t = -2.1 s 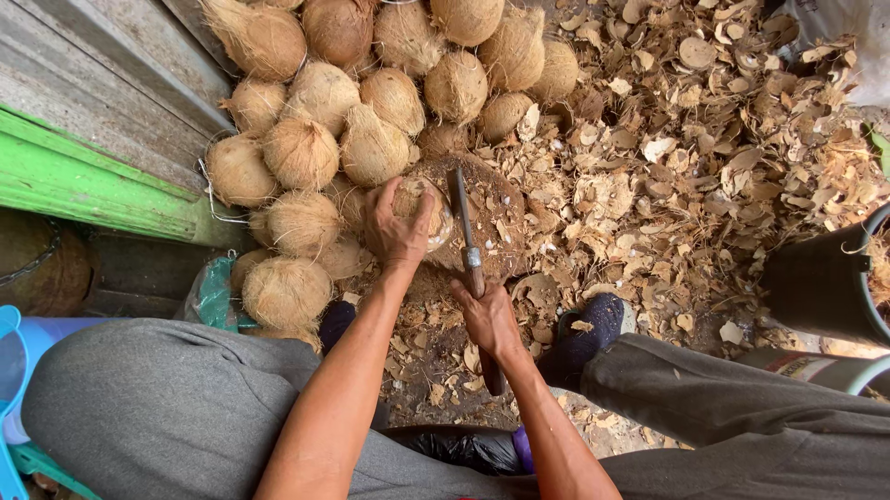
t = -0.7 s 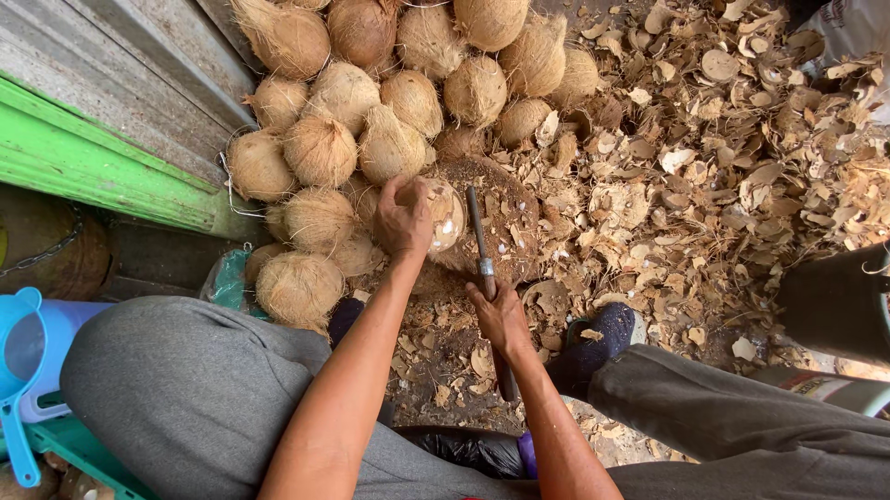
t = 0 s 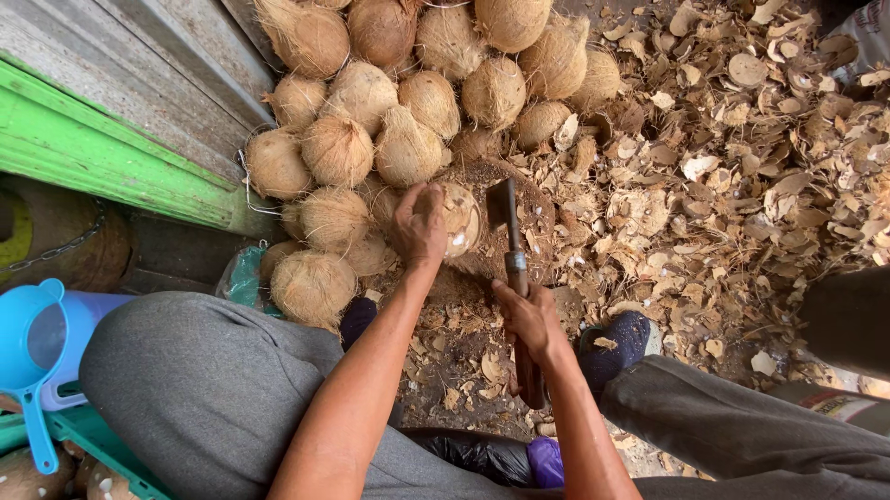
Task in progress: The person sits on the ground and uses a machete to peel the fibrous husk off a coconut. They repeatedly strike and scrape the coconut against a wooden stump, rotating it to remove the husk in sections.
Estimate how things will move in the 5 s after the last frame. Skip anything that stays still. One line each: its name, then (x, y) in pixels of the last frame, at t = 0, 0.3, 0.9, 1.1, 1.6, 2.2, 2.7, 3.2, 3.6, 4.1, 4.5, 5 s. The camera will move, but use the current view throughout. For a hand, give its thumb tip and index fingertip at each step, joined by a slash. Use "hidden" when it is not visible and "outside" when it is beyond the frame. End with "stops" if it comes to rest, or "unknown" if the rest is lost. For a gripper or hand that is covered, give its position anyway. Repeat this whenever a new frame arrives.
machete with wooden handle: (516, 261) (520, 260) (512, 251) (491, 261) (491, 262) (504, 258) (488, 269) (500, 258) (506, 265) (498, 270) (507, 257) (524, 250)
left hand: (433, 184)/(422, 183) (439, 190)/(427, 186) (434, 188)/(423, 186) (434, 189)/(422, 185) (435, 189)/(421, 185) (451, 191)/(423, 178) stops
right hand: (499, 282)/(507, 301) (494, 268)/(503, 295) (481, 271)/(488, 295) (480, 281)/(485, 303) (475, 279)/(481, 300) (485, 275)/(492, 296) (473, 296)/(478, 313) (479, 280)/(487, 301) (483, 286)/(488, 300) (482, 291)/(485, 305) (484, 279)/(487, 295) (482, 275)/(486, 288)

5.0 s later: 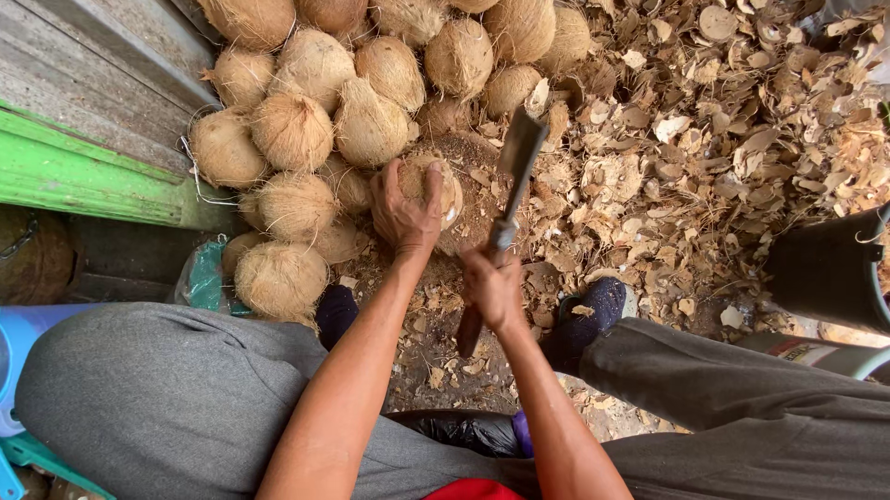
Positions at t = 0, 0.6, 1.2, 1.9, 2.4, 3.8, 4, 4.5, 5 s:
machete with wooden handle: (503, 233) (522, 234) (479, 250) (502, 242) (481, 251) (479, 255) (487, 250) (482, 236) (496, 226)
left hand: (430, 175)/(396, 164) (445, 184)/(401, 170) (413, 165)/(394, 164) (413, 171)/(391, 171) (408, 174)/(388, 170) (395, 174)/(392, 169) (402, 168)/(395, 166) (409, 157)/(409, 162) (408, 157)/(416, 163)
right hand: (463, 262)/(468, 275) (505, 257)/(509, 265) (466, 275)/(473, 289) (487, 266)/(494, 280) (469, 276)/(484, 285) (468, 278)/(482, 286) (473, 273)/(482, 283) (470, 248)/(481, 271) (471, 242)/(483, 269)

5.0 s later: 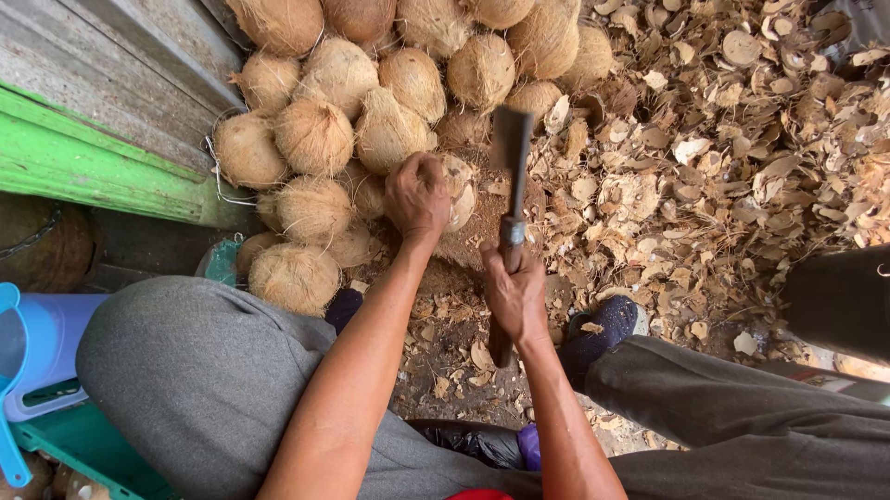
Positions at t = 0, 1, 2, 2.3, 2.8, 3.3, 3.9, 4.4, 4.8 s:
machete with wooden handle: (512, 232) (494, 249) (527, 253) (492, 262) (538, 244) (545, 259) (522, 250) (529, 265) (504, 254)
partly peeled coconut: (438, 193) (441, 198) (447, 211) stops
left hand: (428, 159)/(434, 166) (434, 164)/(433, 163) (429, 181)/(436, 200) (423, 174)/(431, 189) (440, 175)/(437, 201) (456, 171)/(453, 190) (450, 174)/(446, 182) stops
right hand: (487, 247)/(496, 275) (478, 263)/(484, 291) (491, 270)/(494, 297) (477, 281)/(482, 293) (505, 262)/(517, 295) (506, 263)/(512, 297) (491, 263)/(499, 289) (488, 266)/(499, 299) (484, 264)/(490, 286)

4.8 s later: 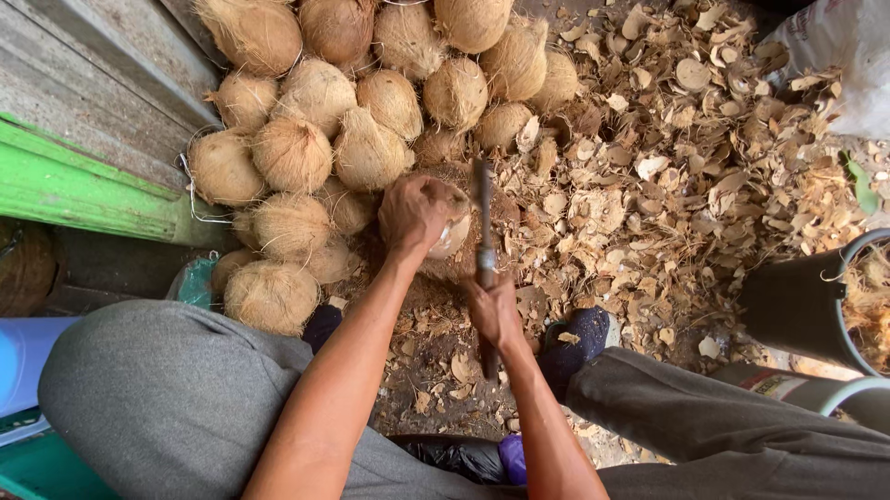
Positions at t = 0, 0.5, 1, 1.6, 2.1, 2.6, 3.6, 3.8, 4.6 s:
machete with wooden handle: (487, 260) (521, 243) (506, 267) (481, 264) (532, 242) (519, 251) (490, 255) (509, 245) (472, 264)
left hand: (431, 182)/(432, 191) (416, 176)/(420, 191) (432, 176)/(428, 188) (424, 178)/(421, 196) (431, 178)/(430, 193) (422, 179)/(422, 192) (403, 172)/(410, 184) (400, 174)/(411, 191) (411, 168)/(418, 189)
right hand: (468, 271)/(474, 292) (488, 268)/(499, 298) (475, 270)/(485, 294) (464, 288)/(473, 305) (493, 268)/(499, 289) (484, 260)/(489, 290) (467, 278)/(473, 299) (470, 268)/(477, 296) (453, 283)/(462, 302)

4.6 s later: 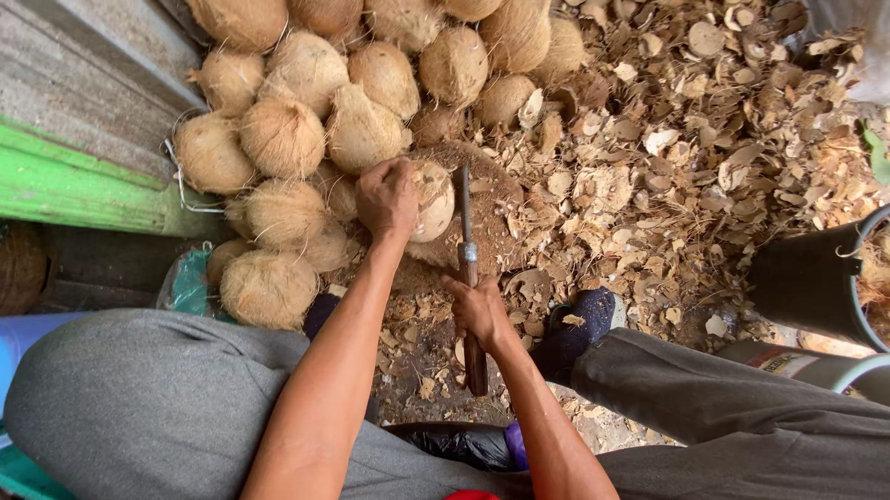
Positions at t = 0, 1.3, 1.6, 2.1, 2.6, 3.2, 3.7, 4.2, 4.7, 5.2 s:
machete with wooden handle: (467, 253) (490, 249) (476, 254) (471, 260) (501, 238) (481, 249) (501, 250) (504, 252) (515, 242) (497, 248)
left hand: (401, 153)/(410, 175) (426, 172)/(396, 167) (430, 176)/(399, 164) (429, 175)/(408, 161) (447, 187)/(410, 169) (428, 185)/(401, 178) (434, 184)/(400, 170) (425, 187)/(398, 173) (431, 188)/(402, 175) (440, 187)/(406, 183)
right hand: (448, 273)/(457, 292) (461, 265)/(470, 291) (452, 278)/(464, 303) (452, 277)/(456, 294) (478, 266)/(485, 288) (461, 274)/(472, 299) (472, 269)/(481, 295) (469, 266)/(477, 290) (468, 265)/(476, 287) (474, 274)/(482, 295)

